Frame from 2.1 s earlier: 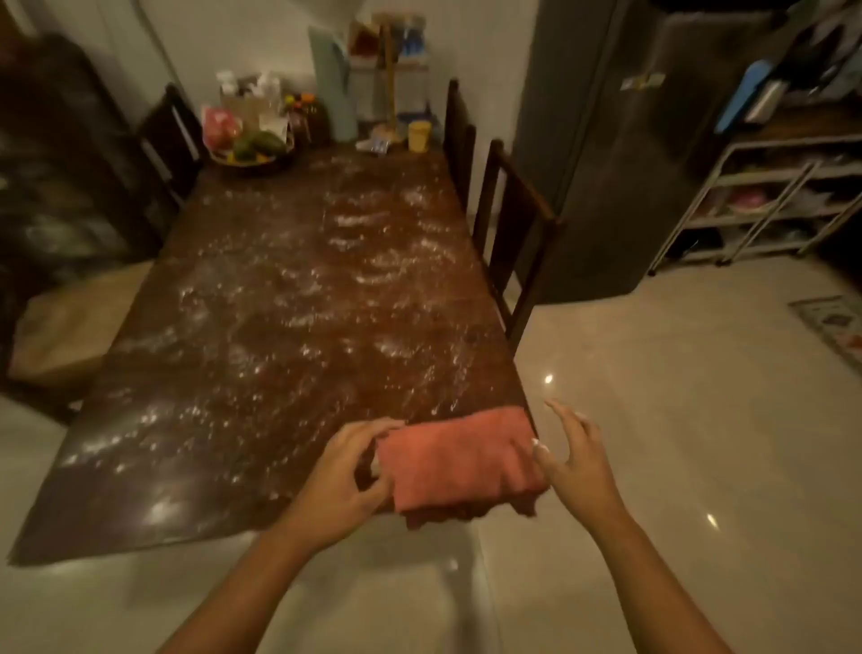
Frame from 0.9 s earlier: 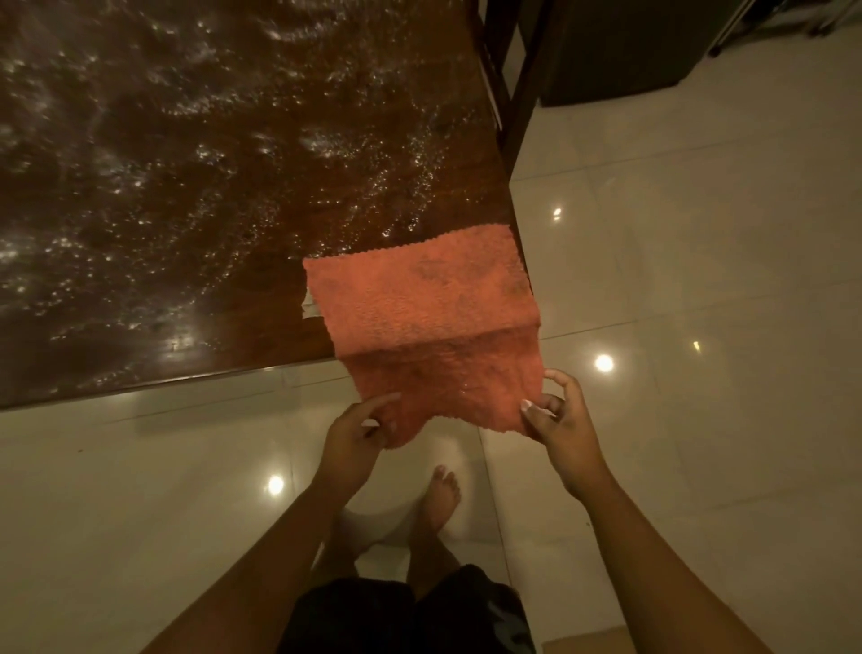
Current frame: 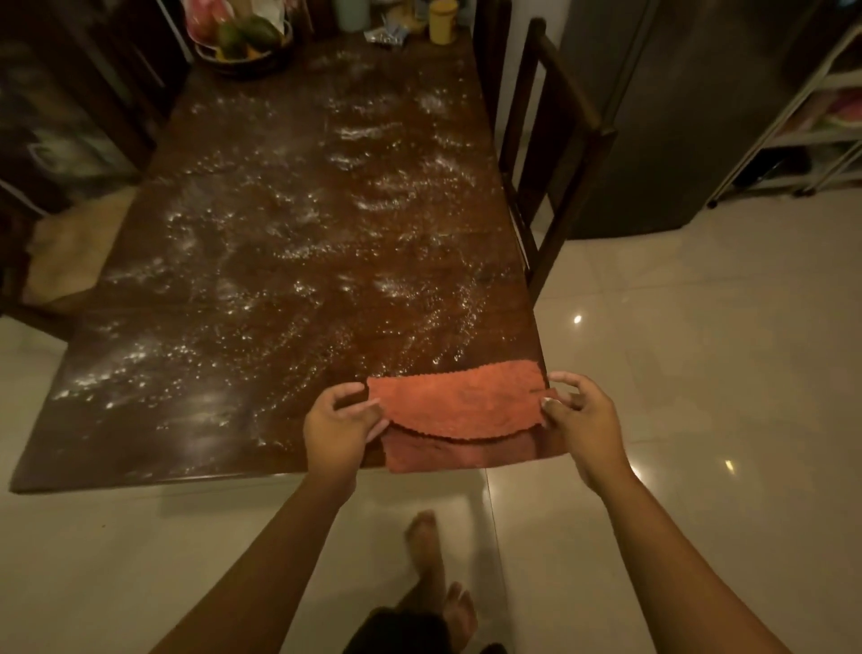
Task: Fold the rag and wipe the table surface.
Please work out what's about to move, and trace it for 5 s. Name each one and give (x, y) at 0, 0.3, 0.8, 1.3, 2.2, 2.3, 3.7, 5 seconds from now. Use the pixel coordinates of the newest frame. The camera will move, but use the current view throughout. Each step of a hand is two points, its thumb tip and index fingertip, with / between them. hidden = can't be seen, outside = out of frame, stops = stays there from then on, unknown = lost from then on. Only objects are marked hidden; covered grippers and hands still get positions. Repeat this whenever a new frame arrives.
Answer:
orange-red rag: (465, 418) (458, 413) (448, 402) (465, 413) (508, 390) (510, 391) (504, 366) (462, 377)
left hand: (380, 403)/(363, 389) (366, 383)/(350, 366) (374, 415)/(360, 397) (411, 461)/(379, 450) (533, 400)/(534, 389) (541, 406)/(544, 390) (472, 384)/(476, 376) (388, 428)/(387, 404)
right hand: (544, 397)/(548, 377) (535, 363)/(546, 346) (451, 384)/(430, 363) (395, 407)/(362, 400) (524, 361)/(504, 361) (534, 362)/(516, 363) (542, 367)/(528, 355) (461, 412)/(436, 389)

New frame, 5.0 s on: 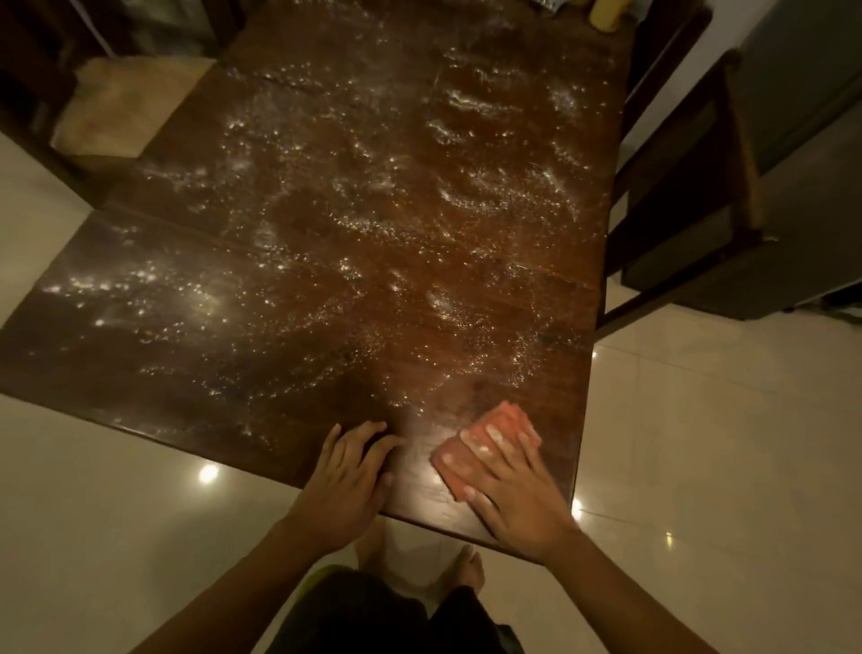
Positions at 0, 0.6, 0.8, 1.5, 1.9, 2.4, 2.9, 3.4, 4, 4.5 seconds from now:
orange-red rag: (486, 449) (522, 400) (517, 364) (549, 387) (523, 329) (484, 349) (444, 368) (426, 385) (306, 451) (211, 416)
left hand: (386, 473)/(394, 441) (388, 471)/(393, 440) (390, 468)/(392, 435) (418, 464)/(398, 427) (421, 464)/(400, 425) (423, 463)/(403, 423) (349, 448)/(326, 413) (342, 464)/(326, 423) (220, 460)/(213, 430) (165, 486)/(143, 443)
right hand: (470, 488)/(452, 450) (510, 429)/(493, 395) (488, 382)/(480, 347) (546, 420)/(520, 395) (513, 352)/(492, 324) (473, 377)/(451, 348) (429, 395)/(405, 373) (405, 414)/(388, 382) (303, 490)/(275, 470) (199, 449)/(177, 423)

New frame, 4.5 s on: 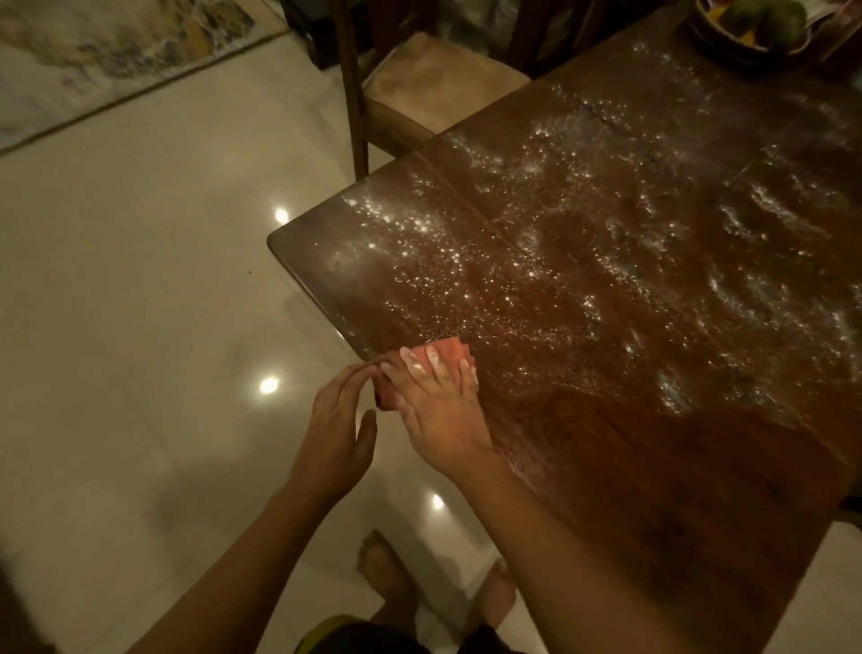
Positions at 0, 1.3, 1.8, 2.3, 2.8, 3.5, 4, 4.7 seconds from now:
orange-red rag: (424, 373) (448, 340) (419, 312) (338, 223) (362, 219) (418, 237) (421, 261) (529, 318)
left hand: (369, 413)/(372, 367) (455, 354)/(444, 316) (424, 328)/(419, 285) (339, 230)/(322, 209) (358, 216)/(364, 192) (426, 247)/(427, 218) (419, 271)/(426, 241) (546, 336)/(526, 298)
right hand: (405, 397)/(393, 363) (513, 473)/(491, 439) (517, 469)/(498, 434) (519, 467)/(502, 430) (499, 446)/(502, 412) (508, 442)/(520, 411) (510, 443)/(533, 412) (643, 460)/(664, 431)

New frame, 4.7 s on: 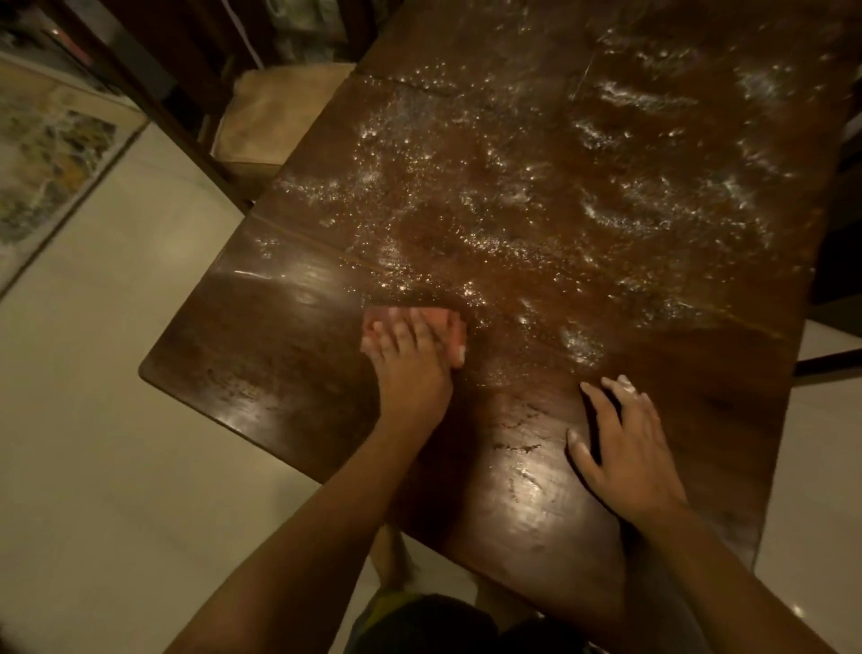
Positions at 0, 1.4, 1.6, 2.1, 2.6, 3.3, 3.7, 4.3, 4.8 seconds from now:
orange-red rag: (414, 336) (536, 300) (585, 283) (634, 274) (719, 268) (656, 295) (519, 286) (516, 287) (441, 262)
left hand: (435, 348)/(406, 315) (529, 309)/(534, 278) (598, 299)/(587, 258) (633, 286)/(644, 247) (700, 280)/(744, 249) (655, 318)/(667, 300) (497, 303)/(532, 282) (309, 320)/(328, 278) (235, 322)/(242, 290)
right hand: (573, 432)/(591, 388) (677, 431)/(672, 384) (679, 427)/(688, 379) (690, 421)/(708, 377) (691, 419)/(708, 374) (691, 428)/(703, 382) (672, 412)/(696, 379) (477, 283)/(496, 253) (419, 278)/(426, 246)

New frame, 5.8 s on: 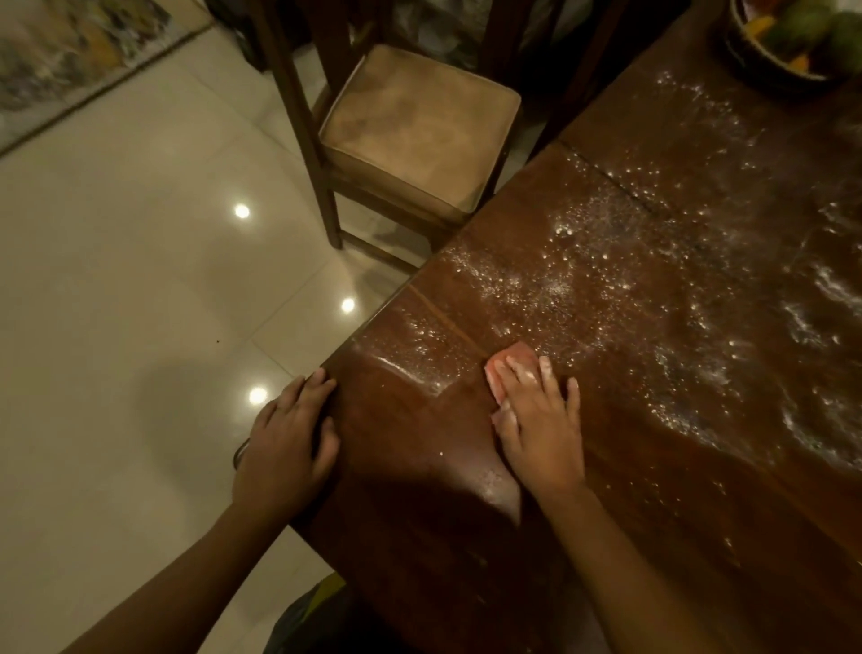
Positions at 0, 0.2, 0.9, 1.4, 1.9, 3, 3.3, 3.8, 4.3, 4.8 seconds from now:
orange-red rag: (517, 376) (439, 465) (448, 346) (415, 308) (393, 359) outside outside (617, 628) (524, 569) (556, 532)
left hand: (331, 425)/(330, 382) (332, 423)/(331, 382) (329, 423)/(331, 383) (328, 423)/(329, 384) (328, 422)/(329, 381) (346, 439)/(331, 397) (365, 434)/(349, 399) (381, 461)/(364, 417) (352, 472)/(379, 401) (426, 360)/(462, 330)
right hand: (510, 402)/(502, 359) (442, 516)/(415, 470) (451, 374)/(436, 334) (411, 339)/(400, 295) (396, 399)/(370, 362) outside outside/(597, 609) (577, 619)/(619, 596) (488, 569)/(530, 540) (523, 515)/(578, 505)

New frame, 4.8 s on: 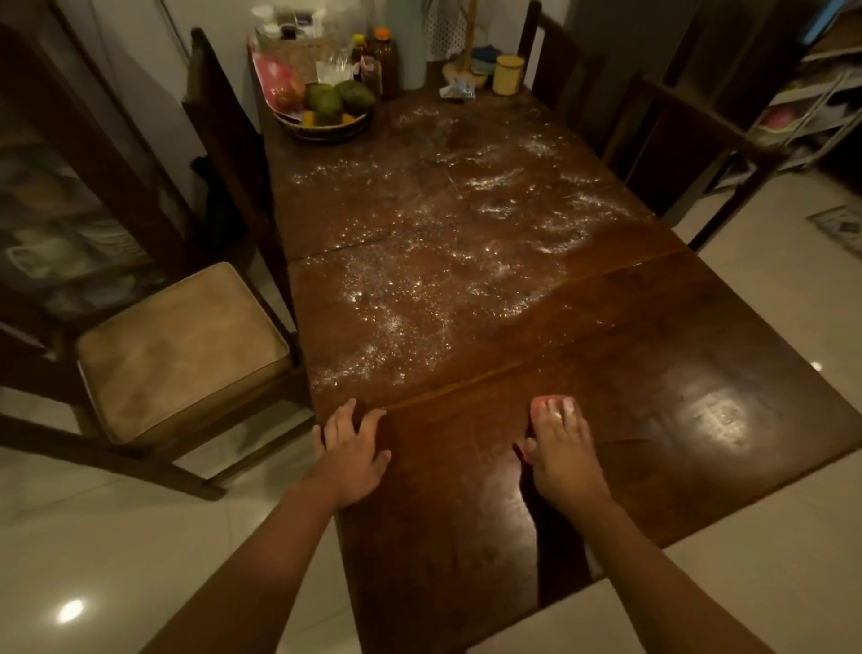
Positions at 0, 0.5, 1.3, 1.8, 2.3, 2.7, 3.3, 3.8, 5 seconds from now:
orange-red rag: (554, 421) (569, 329) (534, 329) (495, 347) (404, 374) (373, 357) (330, 354) (360, 408) (431, 332)
left hand: (388, 446)/(383, 405) (404, 429)/(374, 393) (402, 437)/(380, 397) (407, 434)/(379, 392) (311, 422)/(326, 375) (271, 395)/(286, 358) (278, 358)/(289, 329) (330, 322)/(331, 296) (350, 334)/(343, 301)
right hand: (534, 438)/(542, 395) (554, 336)/(567, 315) (539, 345)/(515, 325) (492, 369)/(479, 339) (400, 396)/(386, 359) (373, 370)/(367, 337) (330, 381)/(315, 354) (363, 435)/(338, 409) (428, 351)/(415, 323)

